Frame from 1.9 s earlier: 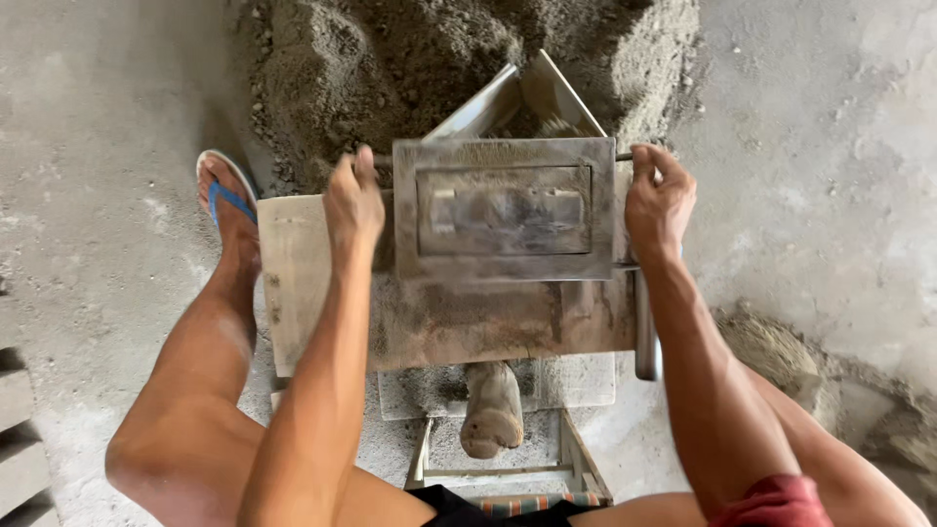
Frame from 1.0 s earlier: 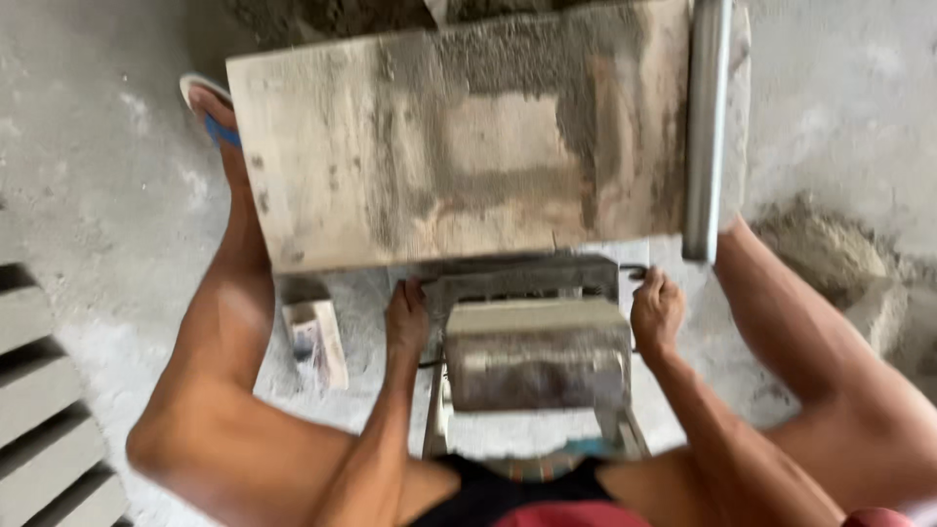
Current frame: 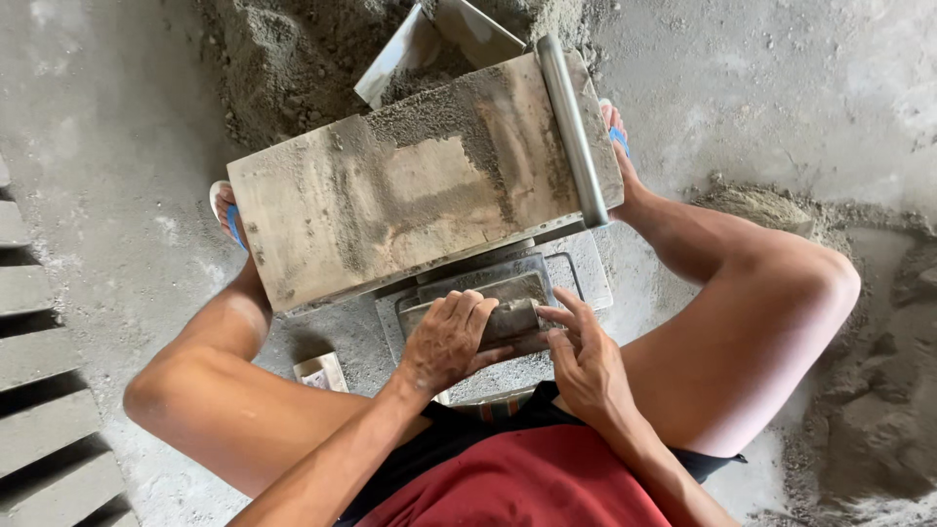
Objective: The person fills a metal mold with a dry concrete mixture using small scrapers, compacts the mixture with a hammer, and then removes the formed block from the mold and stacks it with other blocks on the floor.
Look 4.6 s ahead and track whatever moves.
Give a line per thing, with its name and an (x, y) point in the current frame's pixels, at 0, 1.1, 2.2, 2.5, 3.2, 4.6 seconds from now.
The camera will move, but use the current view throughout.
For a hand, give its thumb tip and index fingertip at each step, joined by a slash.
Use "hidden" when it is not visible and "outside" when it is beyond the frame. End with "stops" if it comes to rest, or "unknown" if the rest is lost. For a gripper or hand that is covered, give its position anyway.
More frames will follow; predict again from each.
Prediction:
metal lid plate with raised center: (483, 318) (266, 215) (273, 207) stops
gray concrete block: (476, 296) (476, 296) (481, 296) (229, 105) hidden hidden
left hand: (514, 361)/(494, 307) (272, 199)/(232, 208) (371, 285)/(409, 292) (72, 163)/(173, 150) unknown
right hand: (560, 340)/(558, 289) (325, 128)/(292, 99) (551, 244)/(530, 265) outside/(305, 36) unknown

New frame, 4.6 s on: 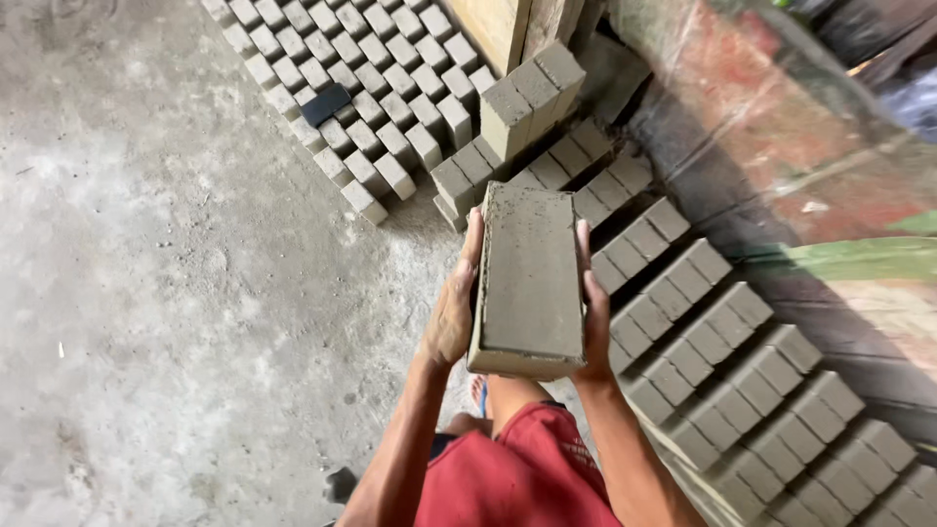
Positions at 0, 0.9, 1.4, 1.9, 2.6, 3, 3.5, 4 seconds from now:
gray concrete block: (529, 280) (476, 140) (484, 151) (482, 158) (488, 149) (488, 149) (488, 149) hidden
flat black base plate: hidden (438, 200) (456, 205) (453, 210) (415, 176) (508, 226) outside outside
left hand: (469, 272)/(482, 223) (465, 111)/(479, 112) (479, 112)/(489, 117) (464, 124)/(474, 129) (422, 108)/(436, 116) (491, 107)/(496, 128) outside outside
right hand: (601, 268)/(586, 230) (493, 164)/(496, 169) (504, 173)/(504, 179) (491, 180)/(488, 183) (471, 115)/(472, 129) (516, 191)/(557, 226) outside outside

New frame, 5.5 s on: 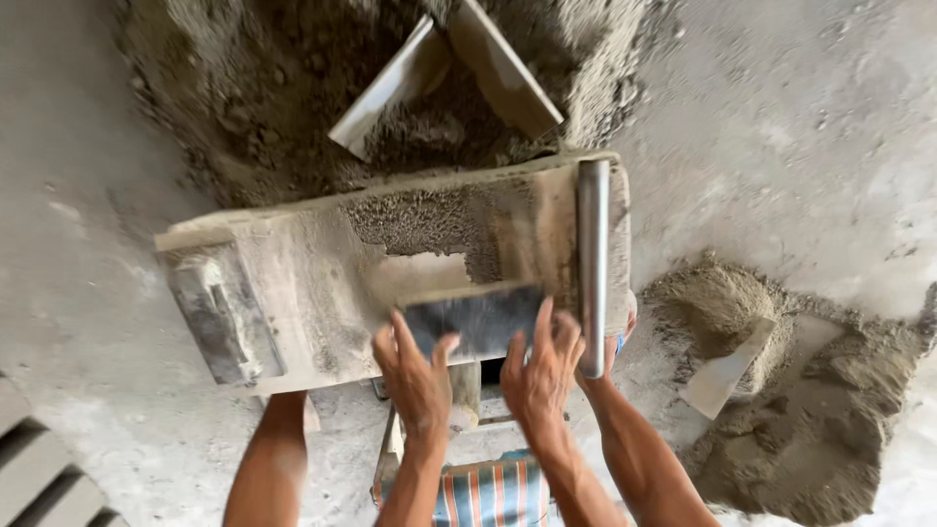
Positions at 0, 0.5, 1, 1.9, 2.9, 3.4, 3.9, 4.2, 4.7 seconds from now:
rectangular metal mold with handles: (483, 378) (483, 378) (483, 378) (461, 379) (424, 346) (431, 319) stops
flat black base plate: (473, 322) (427, 290) (429, 323) stops
small pale scraper: (389, 88) (389, 88) (389, 88) (389, 88) (389, 88) (389, 88) outside outside outside
small wide gray scraper: (505, 69) (505, 69) (505, 69) (505, 69) (505, 69) (505, 69) outside outside outside
left hand: (457, 343)/(392, 316) (412, 318)/(341, 283) (417, 339)/(345, 305) (377, 377)/(370, 371) (248, 350)/(286, 345) (324, 150)/(311, 137) outside outside outside
right hand: (522, 340)/(548, 304) (498, 302)/(512, 265) (492, 334)/(515, 303) (550, 365)/(553, 339) (581, 314)/(562, 301) (544, 151)/(547, 119) outside outside outside

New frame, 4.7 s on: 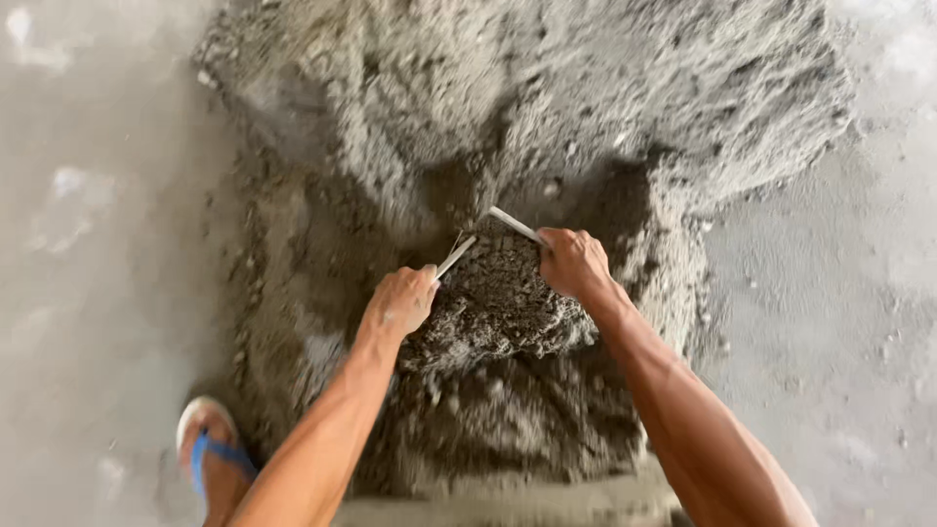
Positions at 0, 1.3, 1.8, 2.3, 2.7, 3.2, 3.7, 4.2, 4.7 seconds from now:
small pale scraper: (452, 258) (398, 429) outside outside outside outside outside outside (490, 373)
small wide gray scraper: (518, 227) (638, 366) outside outside outside outside outside outside (589, 348)
left hand: (433, 291)/(433, 293) outside/(387, 484) outside outside outside outside outside outside (464, 429)/(462, 403)
right hand: (548, 263)/(543, 265) (646, 448)/(633, 430) outside outside outside outside outside outside (621, 411)/(631, 408)

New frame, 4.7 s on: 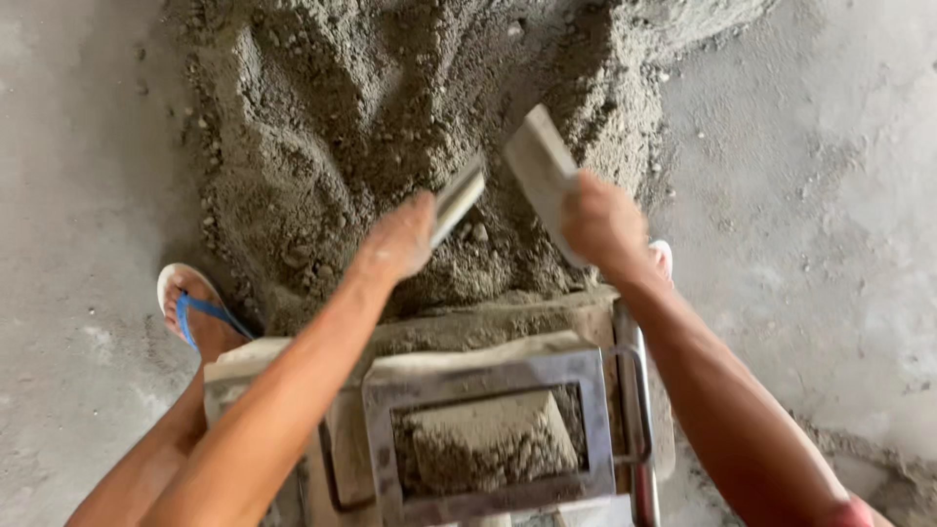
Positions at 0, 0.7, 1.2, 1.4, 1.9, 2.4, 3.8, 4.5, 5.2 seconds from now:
rectangular metal mold with handles: (490, 436) (496, 440) (493, 455) stops
small pale scraper: (455, 201) (436, 246) stops
small wide gray scraper: (545, 173) (535, 225) stops
wooden tamper with handle: hidden outside outside outside outside outside (515, 494) (485, 493) (485, 501)
shiny steel rod hammer: (637, 417) (637, 417) (637, 417) (637, 417) (637, 417) (637, 417) outside outside outside
left hand: (434, 244)/(431, 228) (326, 448)/(345, 435) outside/(125, 502) outside outside outside (564, 513)/(549, 477) outside/(427, 461) outside/(425, 463)
right hand: (571, 223)/(580, 221) (639, 429)/(640, 399) outside outside outside outside outside outside outside

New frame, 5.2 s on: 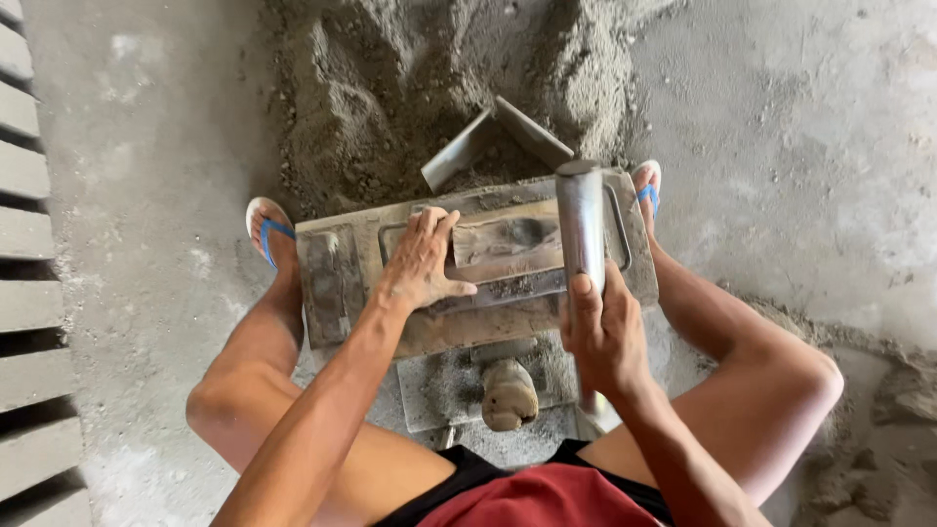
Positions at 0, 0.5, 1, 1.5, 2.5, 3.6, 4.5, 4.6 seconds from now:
wooden tamper with handle: (498, 244) (514, 239) (519, 237) (521, 232) (515, 240) (518, 256) (524, 189) (498, 193)
shiny steel rod hammer: (586, 285) (568, 342) (561, 314) (632, 253) (618, 251) (552, 377) (619, 246) (609, 247)
left hand: (472, 308)/(455, 228) (466, 296)/(461, 226) (479, 306)/(460, 226) (536, 278)/(521, 228) (526, 265)/(514, 232) (532, 274)/(528, 217) (527, 226)/(509, 168) (503, 226)/(481, 170)
right hand: (569, 289)/(562, 323) (551, 308)/(547, 342) (550, 315)/(550, 334) (637, 250)/(635, 276) (624, 266)/(634, 270) (549, 381)/(560, 394) (652, 274)/(644, 287) (643, 283)/(640, 283)

